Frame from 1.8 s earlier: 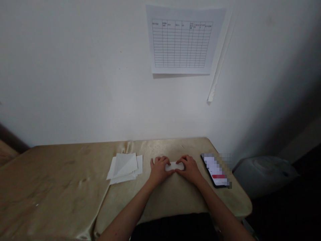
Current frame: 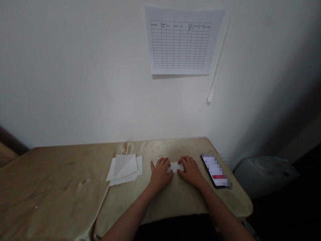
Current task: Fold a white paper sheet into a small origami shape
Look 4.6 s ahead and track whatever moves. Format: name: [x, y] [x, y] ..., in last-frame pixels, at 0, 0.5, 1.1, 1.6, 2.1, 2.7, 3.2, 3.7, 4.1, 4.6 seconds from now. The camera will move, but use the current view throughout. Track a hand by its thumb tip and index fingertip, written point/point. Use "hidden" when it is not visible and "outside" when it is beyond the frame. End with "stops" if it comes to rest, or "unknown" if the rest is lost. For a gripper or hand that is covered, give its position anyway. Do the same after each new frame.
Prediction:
left hand: [171, 172]/[171, 167] [174, 171]/[171, 166] [168, 173]/[170, 167] [164, 175]/[170, 167] [172, 172]/[171, 167] [174, 171]/[171, 165] [166, 173]/[169, 167] [164, 174]/[169, 166] [168, 172]/[170, 165] [168, 172]/[170, 166]
right hand: [180, 171]/[179, 164] [178, 172]/[176, 164] [184, 172]/[175, 164] [187, 171]/[177, 164] [179, 172]/[177, 164] [179, 171]/[177, 163] [186, 171]/[178, 164] [186, 169]/[178, 164] [183, 173]/[178, 164] [181, 170]/[179, 169]

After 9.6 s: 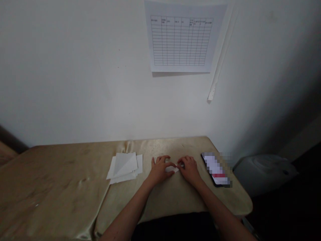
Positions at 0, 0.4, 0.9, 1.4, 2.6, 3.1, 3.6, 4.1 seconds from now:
right hand: [179, 166]/[178, 164] [176, 169]/[178, 164] [180, 167]/[180, 159] [184, 167]/[179, 158] [181, 170]/[180, 171] [180, 169]/[180, 170] [182, 162]/[181, 162] [182, 162]/[181, 162]

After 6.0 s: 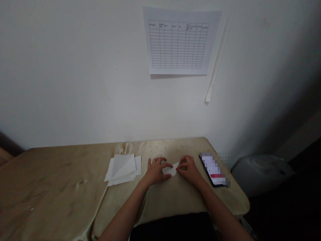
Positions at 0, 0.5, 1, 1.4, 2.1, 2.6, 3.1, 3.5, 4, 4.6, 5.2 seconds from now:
small folded white paper: [172, 170] [172, 170] [172, 170] [171, 170] [171, 171] [171, 170] [172, 166] [174, 164] [174, 171] stops
left hand: [170, 178]/[172, 167] [170, 178]/[172, 167] [170, 178]/[172, 168] [170, 178]/[172, 168] [171, 181]/[172, 168] [170, 177]/[172, 167] [171, 171]/[173, 169] [171, 168]/[169, 165] [169, 172]/[175, 165] [171, 172]/[171, 166] [168, 170]/[173, 167]
right hand: [179, 169]/[178, 171] [181, 162]/[180, 162] [179, 167]/[179, 167] [177, 174]/[178, 174] [178, 173]/[176, 172] [177, 172]/[175, 167] [177, 168]/[176, 168] [182, 161]/[180, 161] [180, 166]/[176, 164] [178, 169]/[174, 167] [178, 169]/[174, 165]

